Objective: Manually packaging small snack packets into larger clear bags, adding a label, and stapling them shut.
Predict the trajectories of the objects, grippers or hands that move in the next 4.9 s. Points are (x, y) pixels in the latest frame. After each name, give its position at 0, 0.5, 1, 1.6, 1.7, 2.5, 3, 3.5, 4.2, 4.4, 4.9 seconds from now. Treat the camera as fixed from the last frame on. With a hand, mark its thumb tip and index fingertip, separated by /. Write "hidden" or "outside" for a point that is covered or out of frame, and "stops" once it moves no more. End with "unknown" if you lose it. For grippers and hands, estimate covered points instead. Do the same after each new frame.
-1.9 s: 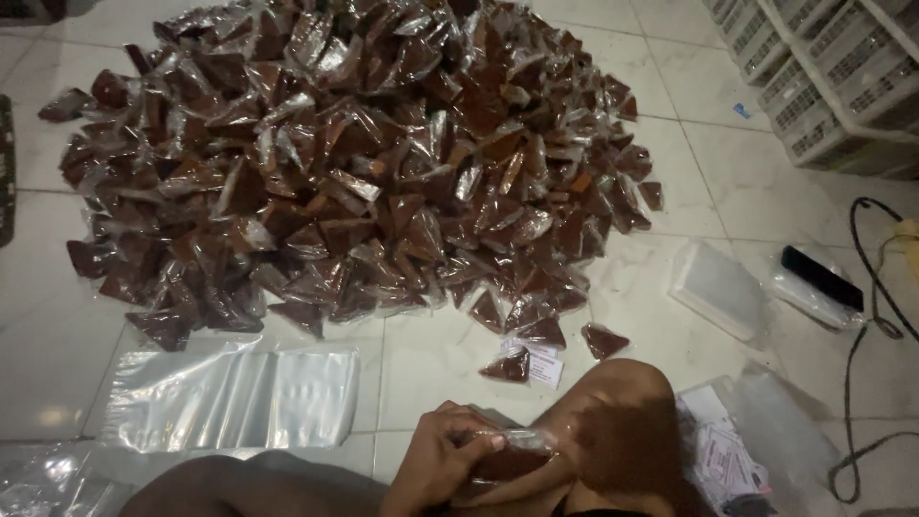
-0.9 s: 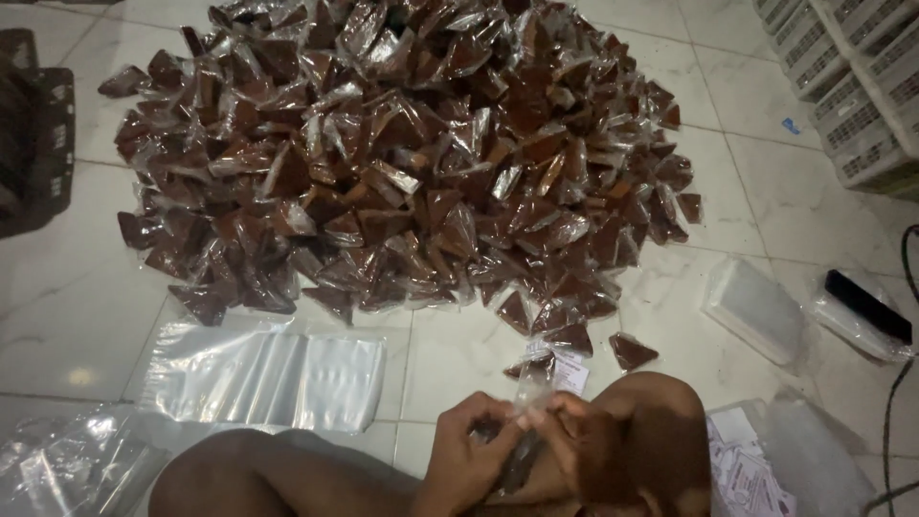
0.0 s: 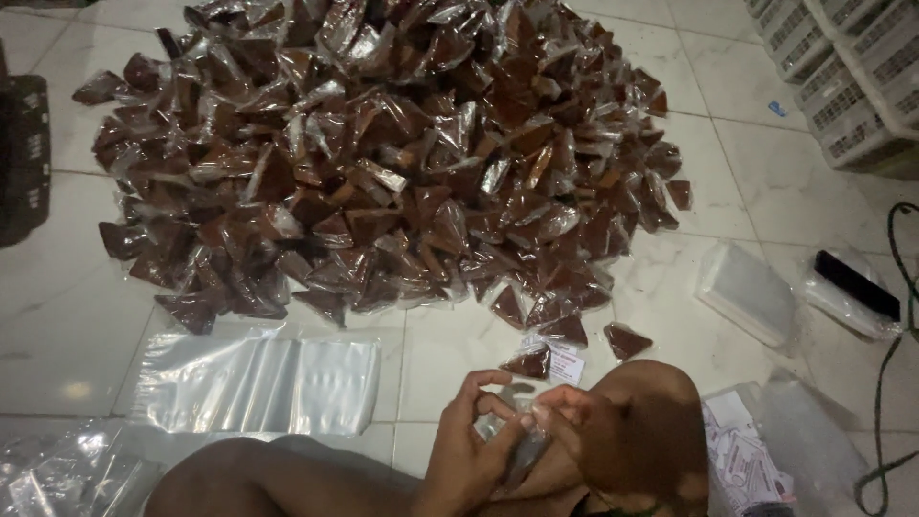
filled clear bag of brown snacks: (514, 438) (529, 445) (530, 429) (527, 433) (524, 430) (507, 423) (507, 427) (464, 412) (686, 207) (740, 189) (740, 189)
small metal stapler: hidden hidden hidden (759, 425) (777, 407) (544, 392) (556, 351) (508, 398) (481, 403) stops
clear plastic packaging bag: hidden hidden hidden hidden hidden hidden hidden hidden hidden (358, 347) (407, 348)
wrapped brown triangular snack: (507, 306) (507, 306) (507, 306) (507, 306) (507, 306) (507, 306) (507, 306) (507, 306) (507, 306) (507, 306) (492, 322)
left hand: (525, 422)/(515, 384) (547, 427)/(549, 424) (532, 415)/(532, 429) (526, 416)/(528, 427) (517, 411)/(520, 423) (525, 404)/(528, 403) (527, 405)/(529, 408) (432, 364)/(442, 369) (368, 391)/(363, 396) (367, 371)/(360, 378) (432, 370)/(437, 353)
right hand: (549, 422)/(538, 415) (554, 436)/(556, 432) (757, 494)/outside (742, 427)/(790, 424) (761, 408)/(817, 411) (582, 341)/(556, 362) (535, 328)/(529, 354) (497, 395)/(499, 362) (638, 265)/(674, 272) (531, 356)/(527, 337) (511, 337)/(488, 314)

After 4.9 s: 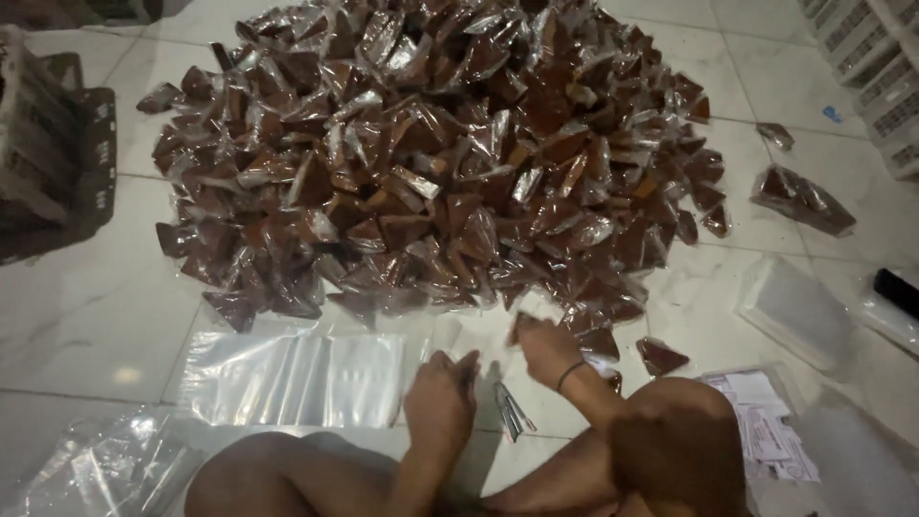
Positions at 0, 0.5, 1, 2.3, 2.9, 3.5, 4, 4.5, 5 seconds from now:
clear plastic packaging bag: (438, 349) (440, 349) (427, 348) (419, 355) (419, 346) (418, 341) (421, 341) (438, 350) (437, 335)
wrapped brown triangular snack: (523, 327) (516, 339) (487, 340) (482, 340) (482, 340) (471, 351) (492, 343) (467, 348) (460, 344)
wrapped brown triangular snack: hidden (480, 235) hidden (479, 379) (485, 385) (470, 362) (495, 357) (472, 354) hidden
left hand: (461, 372)/(467, 355) (455, 376)/(454, 372) (463, 385)/(455, 347) (470, 394)/(469, 379) (464, 385)/(464, 381) (465, 381)/(460, 363) (464, 374)/(459, 358) (483, 374)/(490, 346) (475, 382)/(475, 357)
right hand: (542, 343)/(519, 319) (477, 247)/(494, 222) (518, 364)/(499, 313) (477, 367)/(494, 348) (487, 397)/(478, 368) (476, 360)/(460, 340) (495, 368)/(494, 314) (485, 367)/(489, 344) (478, 288)/(467, 254)

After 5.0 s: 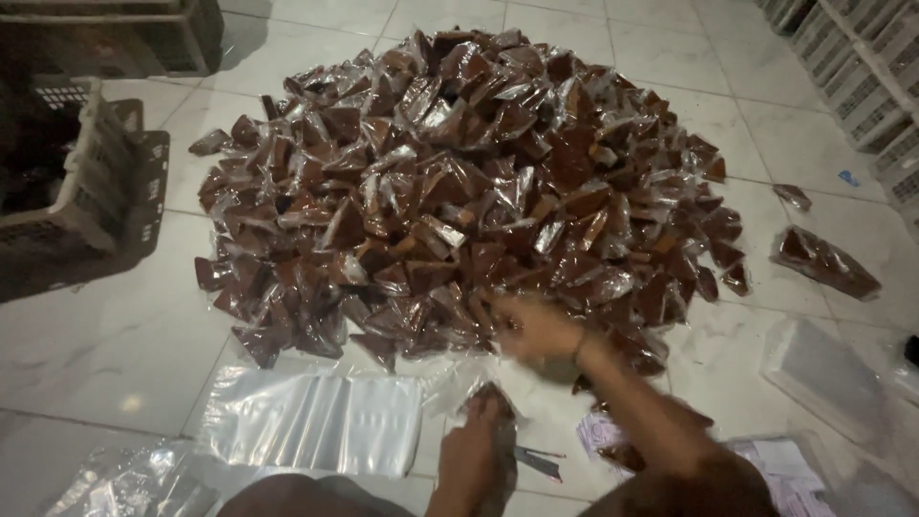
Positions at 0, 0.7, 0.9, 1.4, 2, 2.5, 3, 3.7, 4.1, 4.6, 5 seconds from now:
clear plastic packaging bag: (471, 391) (468, 386) (471, 388) (458, 405) (458, 405) (458, 405) (485, 418) (484, 409) (487, 415) (487, 412) (489, 405)
pair of wrapped brown snacks: hidden (525, 303) (538, 343) (473, 408) (510, 428) (528, 481) (556, 410) (529, 466) (495, 423) (494, 409) hidden
left hand: (503, 439)/(503, 412) (495, 439)/(494, 397) (505, 429)/(497, 400) (449, 388)/(474, 368) (463, 411)/(494, 391) (508, 418)/(548, 466) (479, 420)/(496, 430) (479, 451)/(445, 402) (497, 448)/(461, 397) (506, 436)/(492, 393) (530, 449)/(522, 440)
right hand: (509, 343)/(499, 308) (514, 308)/(516, 293) (541, 339)/(542, 322) (499, 369)/(513, 344) (544, 453)/(553, 403) (558, 494)/(529, 460) (555, 438)/(541, 413) (544, 484)/(529, 453) (507, 438)/(496, 428) (516, 440)/(508, 393) (517, 400)/(507, 404)

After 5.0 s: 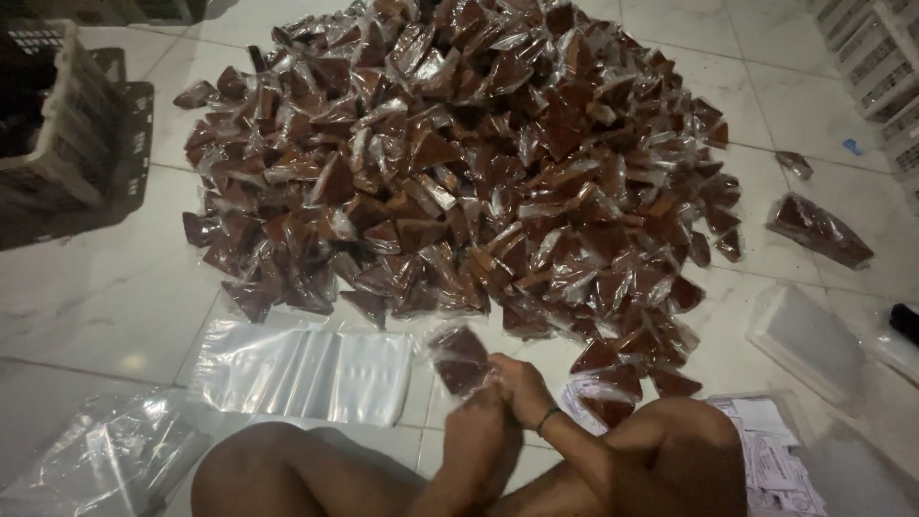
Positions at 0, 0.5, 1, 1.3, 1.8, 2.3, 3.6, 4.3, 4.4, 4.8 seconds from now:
clear plastic packaging bag: (459, 360) (429, 357) (382, 354) (373, 379) (373, 379) (421, 364) (439, 370) (451, 349) (452, 352) (424, 351)
pair of wrapped brown snacks: hidden (516, 318) (487, 377) (454, 363) (489, 365) (523, 361) (489, 395) hidden hidden hidden
left hand: (507, 408)/(500, 400) (495, 386)/(486, 382) (497, 374)/(494, 356) (422, 337)/(448, 324) (456, 348)/(483, 329) (484, 415)/(477, 385) (515, 437)/(505, 403) (493, 435)/(476, 392) (491, 434)/(478, 392) (469, 383)/(454, 330)
right hand: (497, 363)/(487, 366) (549, 343)/(521, 319) (495, 326)/(492, 308) (504, 272)/(505, 262) (520, 382)/(518, 347) (528, 390)/(504, 363) (499, 409)/(495, 361) (500, 384)/(489, 341) (500, 328)/(485, 313) (487, 302)/(487, 304)

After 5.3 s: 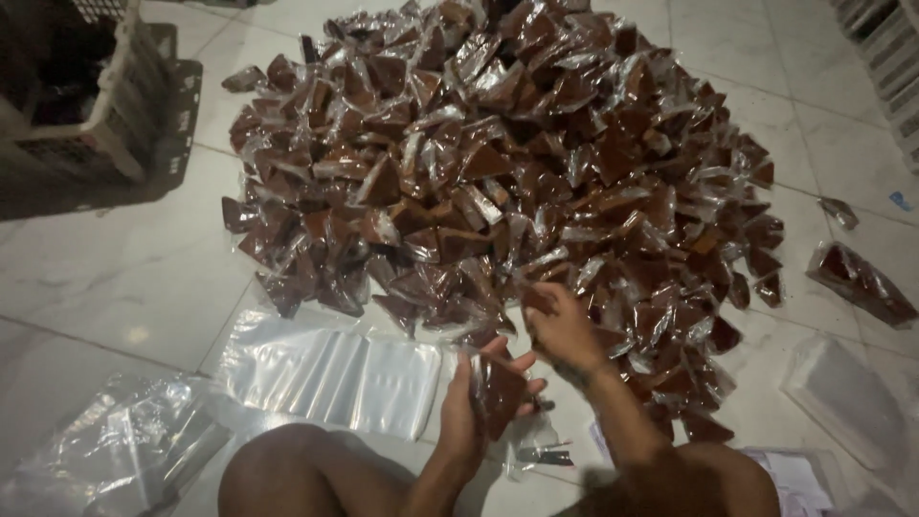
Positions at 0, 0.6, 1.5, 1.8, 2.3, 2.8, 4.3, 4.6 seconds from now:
small metal stapler: (544, 455) (544, 455) (544, 455) (544, 455) (544, 455) (544, 455) (544, 455) (558, 443)
clear plastic packaging bag: (520, 424) (520, 424) (520, 424) (528, 380) (542, 394) (542, 394) (508, 377) (499, 372)
pair of wrapped brown snacks: (497, 393) (488, 396) (526, 396) (553, 394) (536, 393) (479, 397) (541, 501) (525, 486)
left hand: (457, 353)/(502, 338) (462, 357)/(496, 348) (507, 377)/(521, 353) (534, 420)/(520, 375) (527, 400)/(513, 366) (447, 358)/(490, 350) (515, 434)/(506, 394) (497, 427)/(486, 396)
right hand: (531, 317)/(528, 289) (566, 434)/(550, 401) (513, 447)/(540, 403) (555, 413)/(568, 396) (545, 429)/(541, 381) (550, 383)/(553, 345) outside/(535, 501) (537, 509)/(518, 470)

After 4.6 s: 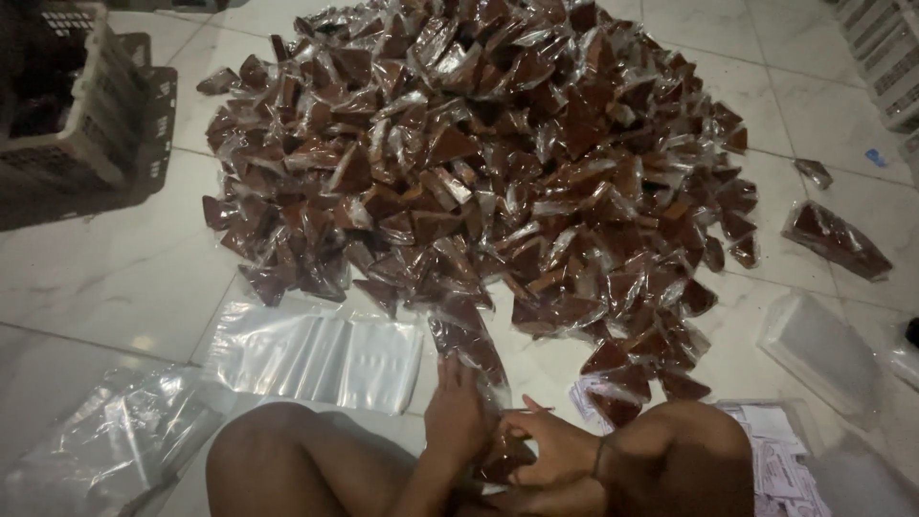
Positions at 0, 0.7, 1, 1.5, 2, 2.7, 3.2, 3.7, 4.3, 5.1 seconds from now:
small metal stapler: (540, 406) (564, 364) (551, 383) stops
pair of wrapped brown snacks: (505, 457) (528, 392) (512, 440) (477, 391) (478, 378) hidden hidden hidden hidden hidden
white printed paper label: hidden hidden hidden hidden hidden (590, 379) (590, 379) (590, 379) (551, 354) (557, 390)
left hand: (481, 405)/(469, 376) (482, 426)/(438, 378) (479, 418)/(438, 380) (476, 423)/(440, 386) (499, 421)/(503, 411) (492, 411)/(489, 397) (507, 424)/(494, 397) (505, 423)/(493, 396) (507, 418)/(505, 416) (494, 436)/(488, 416)
right hand: (517, 477)/(500, 443) (528, 417)/(541, 400) (536, 469)/(527, 436) (484, 405)/(475, 391) (500, 412)/(494, 357) (592, 419)/(587, 411) (631, 403)/(611, 359) (576, 385)/(580, 345) (553, 371)/(571, 342) (593, 395)/(582, 386)

